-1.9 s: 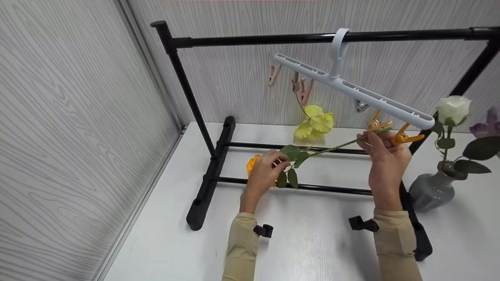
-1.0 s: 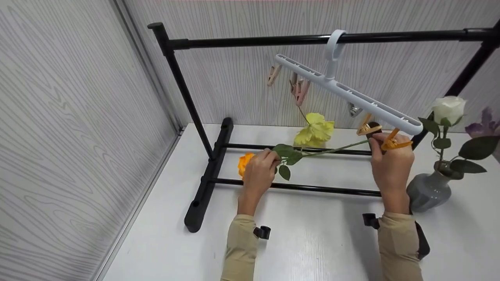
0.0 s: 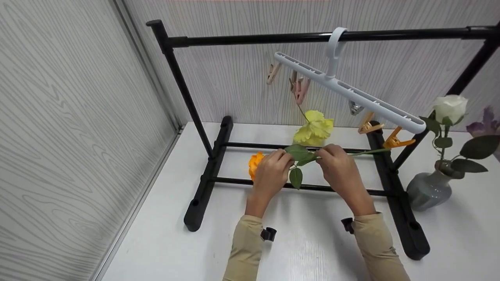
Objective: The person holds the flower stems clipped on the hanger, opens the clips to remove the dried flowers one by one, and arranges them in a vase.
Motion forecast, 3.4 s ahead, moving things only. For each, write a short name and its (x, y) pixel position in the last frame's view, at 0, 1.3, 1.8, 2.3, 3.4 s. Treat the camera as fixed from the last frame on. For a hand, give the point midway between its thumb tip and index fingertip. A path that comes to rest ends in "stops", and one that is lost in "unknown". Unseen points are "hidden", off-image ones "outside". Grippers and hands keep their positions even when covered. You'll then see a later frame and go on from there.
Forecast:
orange rose with leafy stem: (314, 157) (331, 154) (336, 151) (340, 156) hidden
left hand: (289, 156) (291, 152) (293, 153) (299, 156) unknown
right hand: (314, 155) (335, 150) (341, 148) (345, 150) unknown

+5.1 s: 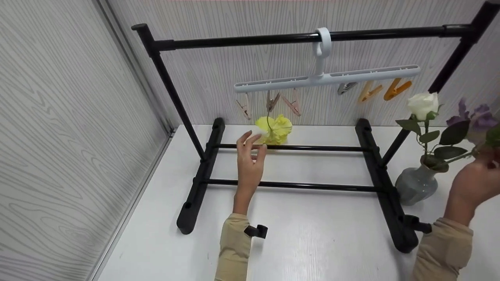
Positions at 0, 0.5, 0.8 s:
left hand: (262, 137) (259, 130) (265, 120)

